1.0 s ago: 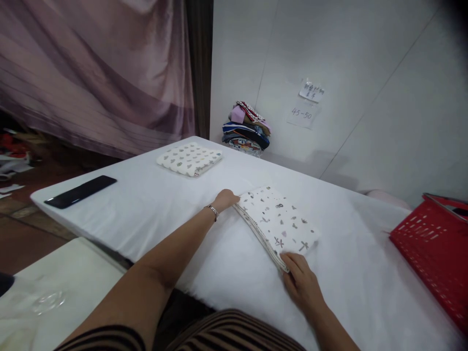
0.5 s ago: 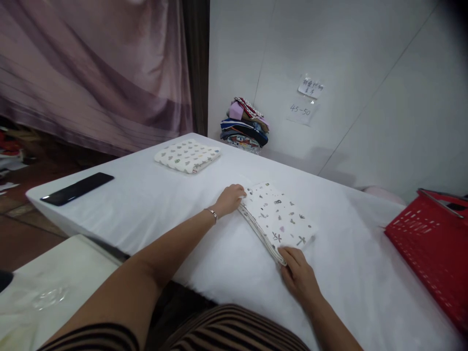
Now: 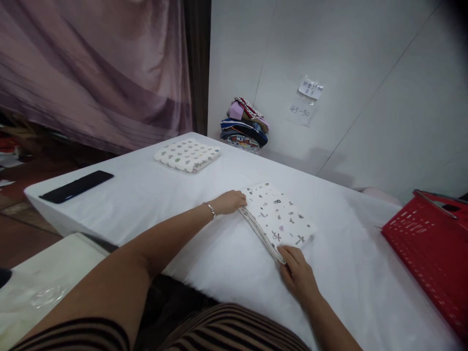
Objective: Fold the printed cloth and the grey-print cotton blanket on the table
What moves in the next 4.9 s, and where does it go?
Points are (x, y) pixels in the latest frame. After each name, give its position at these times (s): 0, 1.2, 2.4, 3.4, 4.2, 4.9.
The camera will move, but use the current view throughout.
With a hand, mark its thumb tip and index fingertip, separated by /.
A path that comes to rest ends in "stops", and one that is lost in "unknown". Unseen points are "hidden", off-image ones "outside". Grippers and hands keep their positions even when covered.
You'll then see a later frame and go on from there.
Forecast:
left hand: (243, 205)/(243, 209) (241, 203)/(241, 208) (243, 205)/(246, 209) (260, 221)/(260, 224) (269, 230)/(268, 234) (275, 240)/(274, 243)

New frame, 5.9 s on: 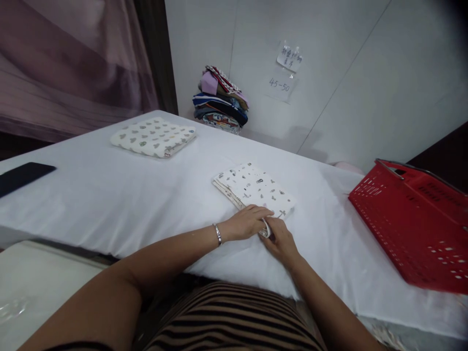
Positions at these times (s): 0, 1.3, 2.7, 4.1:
white cloth with small mixed prints: (254, 191) (257, 198) (257, 196) (264, 187)
left hand: (264, 228)/(264, 232) (221, 184)/(224, 184) (215, 179)/(214, 183) (235, 181)/(235, 171)
right hand: (264, 236)/(264, 218) (262, 238)/(258, 223) (263, 237)/(257, 224) (242, 202)/(242, 185)

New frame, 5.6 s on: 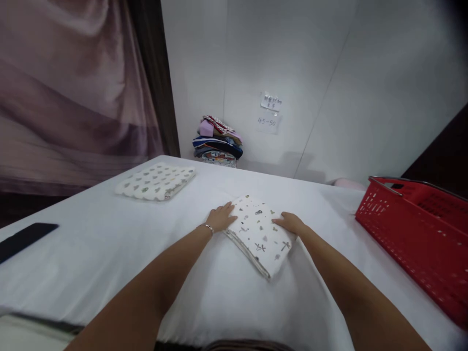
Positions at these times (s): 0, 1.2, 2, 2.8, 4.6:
white cloth with small mixed prints: (259, 232) (266, 239) (265, 247) (258, 241) (271, 237)
left hand: (236, 216)/(235, 206) (226, 228)/(225, 216) (240, 233)/(236, 235) (237, 226)/(237, 233) (259, 233)/(257, 232)
right hand: (273, 220)/(280, 216) (225, 252)/(231, 228) (282, 233)/(287, 235) (279, 234)/(279, 240) (279, 235)/(283, 232)

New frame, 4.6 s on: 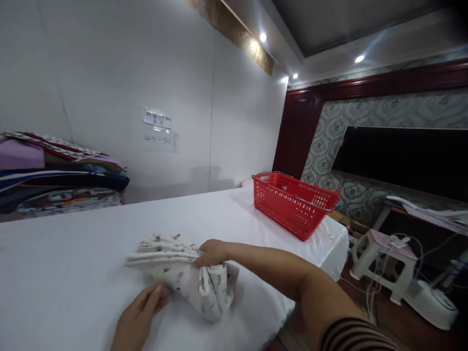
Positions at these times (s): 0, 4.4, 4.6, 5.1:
grey-print cotton blanket: hidden outside (143, 332) (168, 288)
left hand: (166, 284)/(166, 282) (131, 317)/(142, 290) (102, 317)/(106, 305) (124, 319)/(114, 324)

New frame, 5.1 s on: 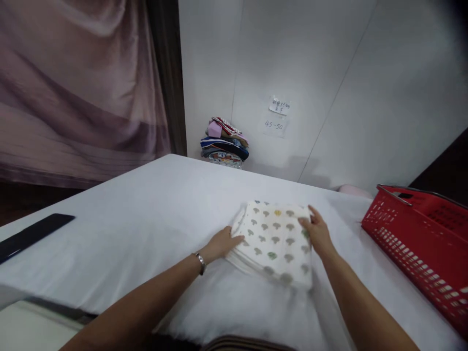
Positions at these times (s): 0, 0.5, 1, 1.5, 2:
grey-print cotton blanket: (273, 241) (284, 233) (284, 236) (284, 235) (295, 230)
left hand: (242, 237)/(236, 235) (249, 244)/(248, 245) (251, 243)/(254, 236) (255, 237)/(251, 229) (261, 236)/(254, 221)
right hand: (298, 219)/(307, 208) (263, 265)/(265, 240) (266, 255)/(266, 240) (311, 209)/(308, 206) unknown

